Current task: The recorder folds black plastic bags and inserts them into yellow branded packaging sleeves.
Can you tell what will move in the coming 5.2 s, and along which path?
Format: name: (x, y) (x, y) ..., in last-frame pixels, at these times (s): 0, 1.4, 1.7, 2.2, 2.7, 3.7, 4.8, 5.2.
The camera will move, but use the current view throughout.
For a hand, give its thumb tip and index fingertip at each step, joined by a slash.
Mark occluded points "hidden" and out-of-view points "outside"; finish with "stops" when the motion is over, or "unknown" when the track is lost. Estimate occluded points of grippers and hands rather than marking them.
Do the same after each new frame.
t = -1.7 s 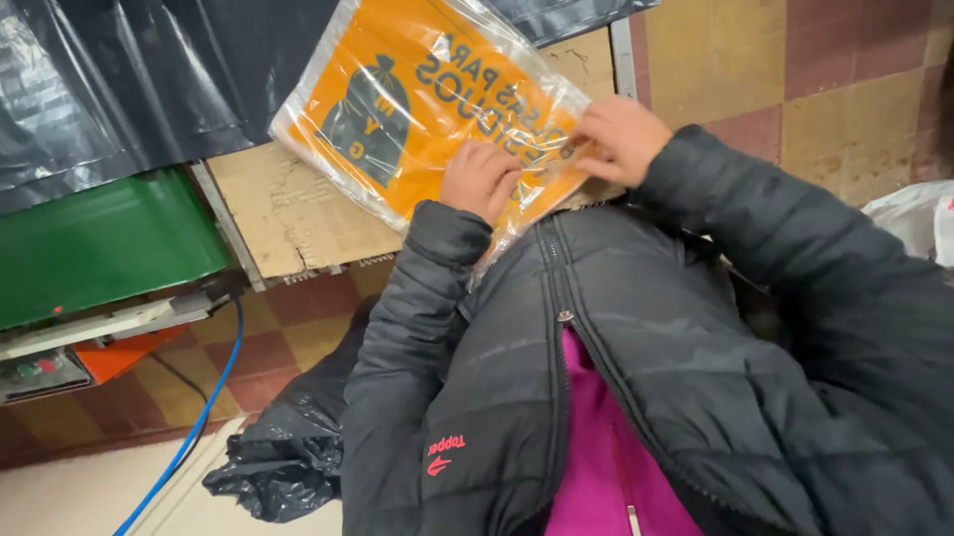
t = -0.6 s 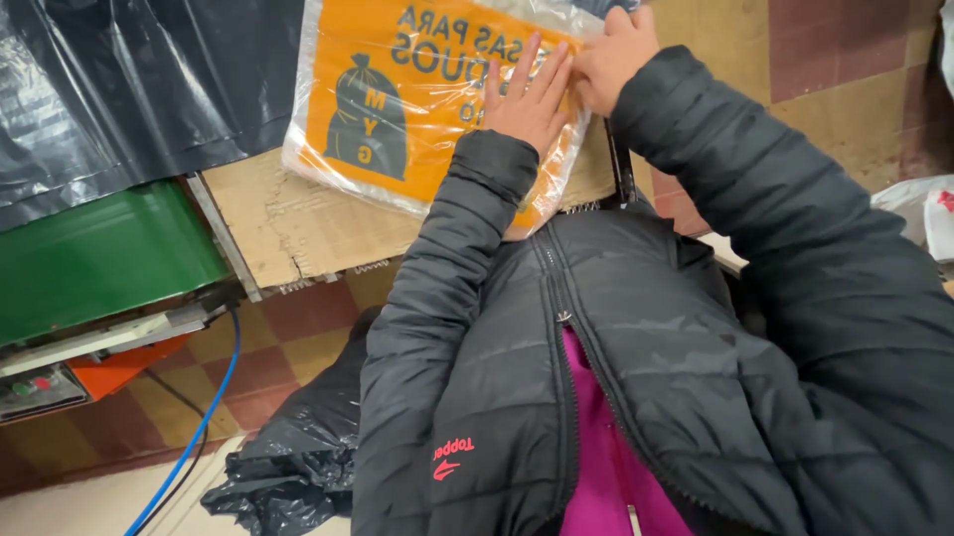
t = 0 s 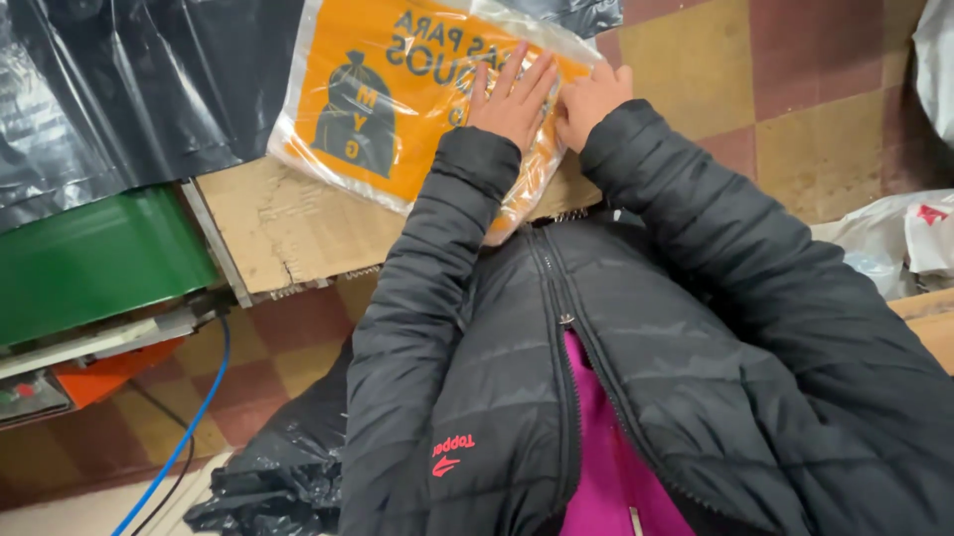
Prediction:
stack of yellow printed sleeves: (432, 104) (429, 117) (446, 123) (442, 125) (427, 119) (458, 118) (467, 168) (427, 193)
clear plastic bag: (426, 101) (424, 114) (441, 121) (436, 123) (422, 118) (453, 116) (462, 167) (423, 192)
left hand: (538, 109)/(552, 65) (545, 122)/(524, 54) (523, 208)/(522, 147) (531, 201)/(523, 130) (517, 139)/(494, 80) (521, 205)/(487, 143) (556, 292)/(536, 268) (502, 293)/(495, 290)
right hand: (561, 115)/(570, 108) (559, 185)/(560, 161) (553, 198)/(563, 177) (545, 191)/(551, 176) (536, 214)/(519, 195) (532, 235)/(537, 227) (599, 276)/(587, 266) (581, 219)/(556, 199)

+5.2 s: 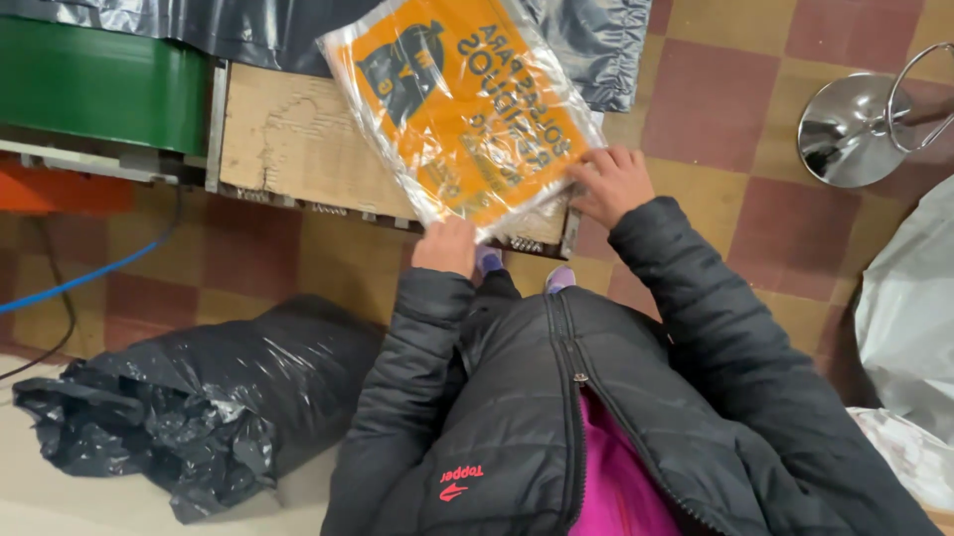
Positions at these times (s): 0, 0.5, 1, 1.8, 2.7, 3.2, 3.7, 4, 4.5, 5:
stack of yellow printed sleeves: (465, 112) (446, 105) (445, 132) (470, 148) (462, 127) (461, 125) (473, 150) (465, 126) (450, 107) (463, 99)
clear plastic bag: (462, 109) (442, 105) (440, 133) (461, 136) (454, 108) (455, 105) (454, 118) (447, 102) (440, 92) (447, 74)
left hand: (476, 244)/(471, 237) (459, 213)/(439, 218) (418, 261)/(406, 263) (398, 231)/(401, 249) (426, 229)/(417, 219) (404, 211)/(402, 214) (414, 212)/(421, 220) (413, 201)/(420, 208) (487, 232)/(509, 204) (458, 209)/(459, 207)
right hand: (577, 203)/(569, 171) (468, 212)/(478, 194) (577, 185)/(580, 173) (602, 152)/(607, 177) (574, 180)/(573, 170) (576, 156)/(570, 154) (571, 137)/(578, 153) (562, 127)/(574, 133) (547, 186)/(550, 173) (540, 225)/(535, 216)

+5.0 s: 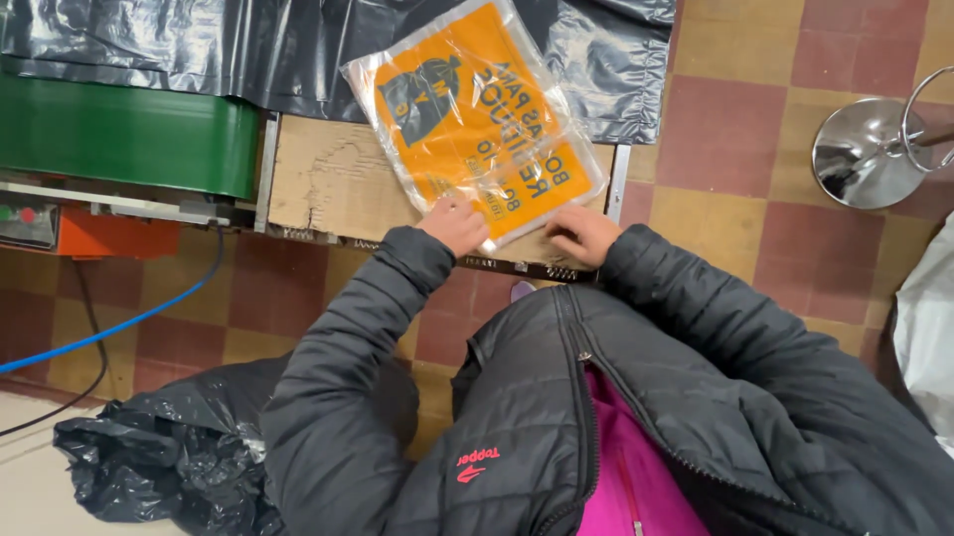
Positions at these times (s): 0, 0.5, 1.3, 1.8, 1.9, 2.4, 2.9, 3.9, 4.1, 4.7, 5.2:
stack of yellow printed sleeves: (477, 127) (500, 132) (551, 165) (761, 245) (781, 252) (550, 215) (516, 164) (529, 151) (527, 146) (543, 142) (550, 141)
clear plastic bag: (462, 104) (471, 113) (470, 102) (429, 84) (431, 95) (383, 76) stops
left hand: (474, 231)/(475, 229) (510, 179)/(513, 164) (393, 86)/(384, 87) (313, 48)/(303, 47) (334, 61)/(297, 47) (534, 271)/(532, 246) (472, 212)/(468, 194) (498, 238)/(492, 218) (522, 251)/(523, 241) (549, 251)/(547, 227) (566, 155)/(554, 97)
right hand: (555, 243)/(550, 235) (568, 215)/(550, 200) (648, 206)/(640, 189) (849, 220)/(848, 196) (878, 239)/(901, 190) (562, 122)/(559, 111) (571, 124)/(594, 102) (606, 137)/(605, 134) (611, 132)/(607, 118) (624, 116)/(636, 96) (630, 123)/(639, 105)

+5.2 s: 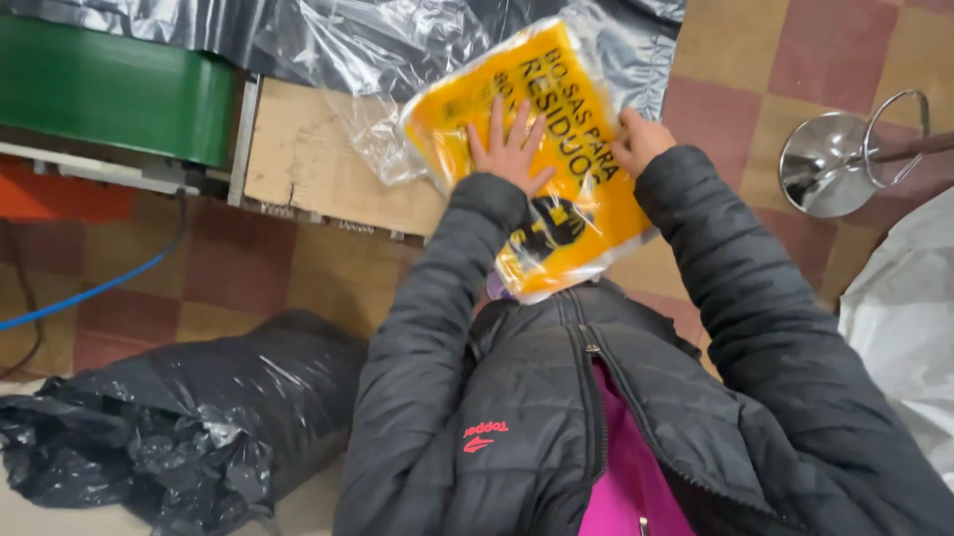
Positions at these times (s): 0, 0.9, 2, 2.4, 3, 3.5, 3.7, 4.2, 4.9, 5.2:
stack of yellow printed sleeves: (537, 156) (520, 194) (504, 169) (535, 157) (516, 129) (523, 111) (512, 101) (525, 114) (530, 147) (518, 130)
clear plastic bag: (380, 74) (365, 29) (362, 81) (362, 81) (362, 81) (362, 81) (362, 81) (372, 67) (438, 35) (458, 40)
left hand: (553, 173)/(542, 115) (443, 96)/(431, 51) (572, 255)/(568, 236) (510, 242)/(503, 221) (511, 177)/(513, 171) (541, 148)/(549, 134) (472, 143)/(461, 121) (422, 148)/(415, 135) (476, 143)/(475, 126) (507, 138)/(510, 109)
right hand: (615, 141)/(624, 124) (583, 192)/(569, 173) (545, 227)/(561, 203) (554, 195)/(544, 176) (533, 153)/(542, 117) (541, 147)/(530, 127) (552, 134)/(538, 115) (568, 157)/(567, 152) (564, 187)/(548, 172) (539, 161)/(528, 149)

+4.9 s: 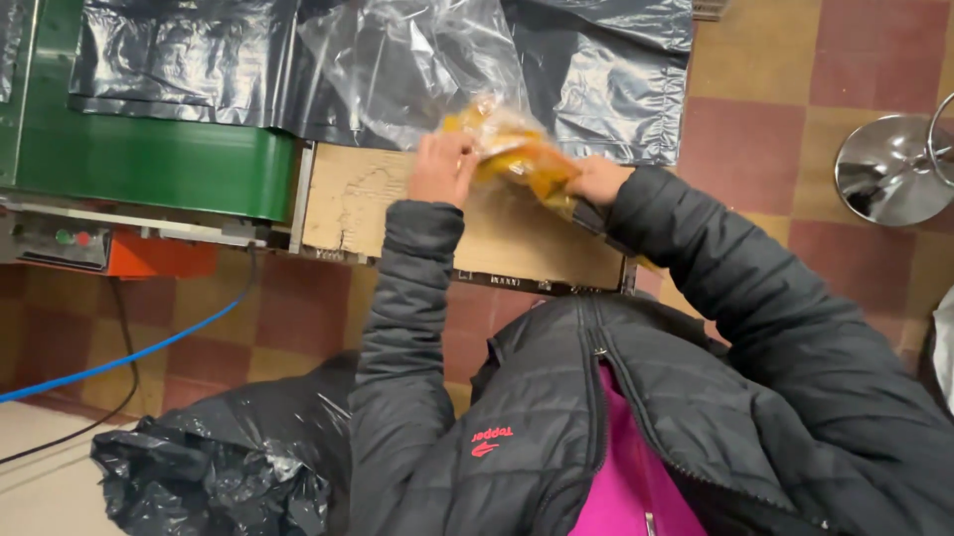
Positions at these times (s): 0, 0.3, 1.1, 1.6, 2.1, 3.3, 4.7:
stack of yellow printed sleeves: (529, 161) (517, 148) (432, 166) (431, 168) (422, 167) (416, 211) (442, 176)
clear plastic bag: (425, 71) (439, 71) (404, 137) (395, 142) (387, 154) (366, 202) (415, 163)
left hand: (471, 157)/(467, 141) (495, 146)/(492, 119) (434, 221)/(419, 217) (453, 222)/(434, 217) (453, 216)/(434, 229) (449, 217)/(440, 223) (472, 273)/(454, 273)
right hand: (566, 191)/(551, 182) (540, 172)/(529, 164) (462, 182)/(472, 150) (498, 134)/(506, 132) (458, 220)/(444, 189) (509, 220)/(495, 182) (545, 126)/(547, 93)

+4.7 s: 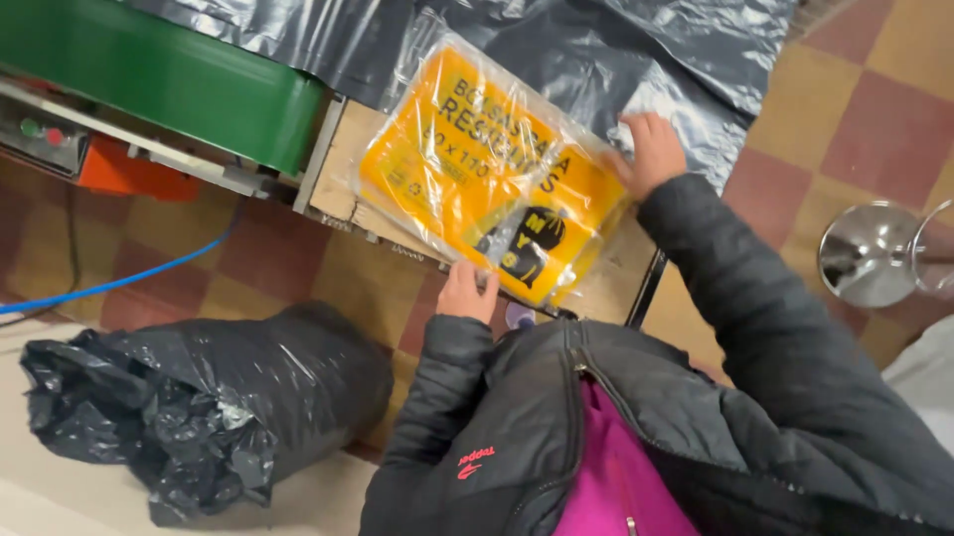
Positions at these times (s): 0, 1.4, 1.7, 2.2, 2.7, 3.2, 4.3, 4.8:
stack of yellow printed sleeves: (492, 176) outside outside outside outside outside outside outside
clear plastic bag: (470, 156) outside outside outside outside outside hidden hidden
stack of flat black plastic bags: (484, 33) (484, 33) (484, 33) (484, 33) (484, 33) (484, 33) (603, 100) (633, 116)
left hand: (496, 278)/(478, 275) (893, 381)/(894, 348) outside outside outside (663, 177)/(635, 195) (560, 278)/(558, 290) (605, 322)/(606, 333)
right hand: (609, 151)/(622, 119) outside outside outside outside outside outside outside

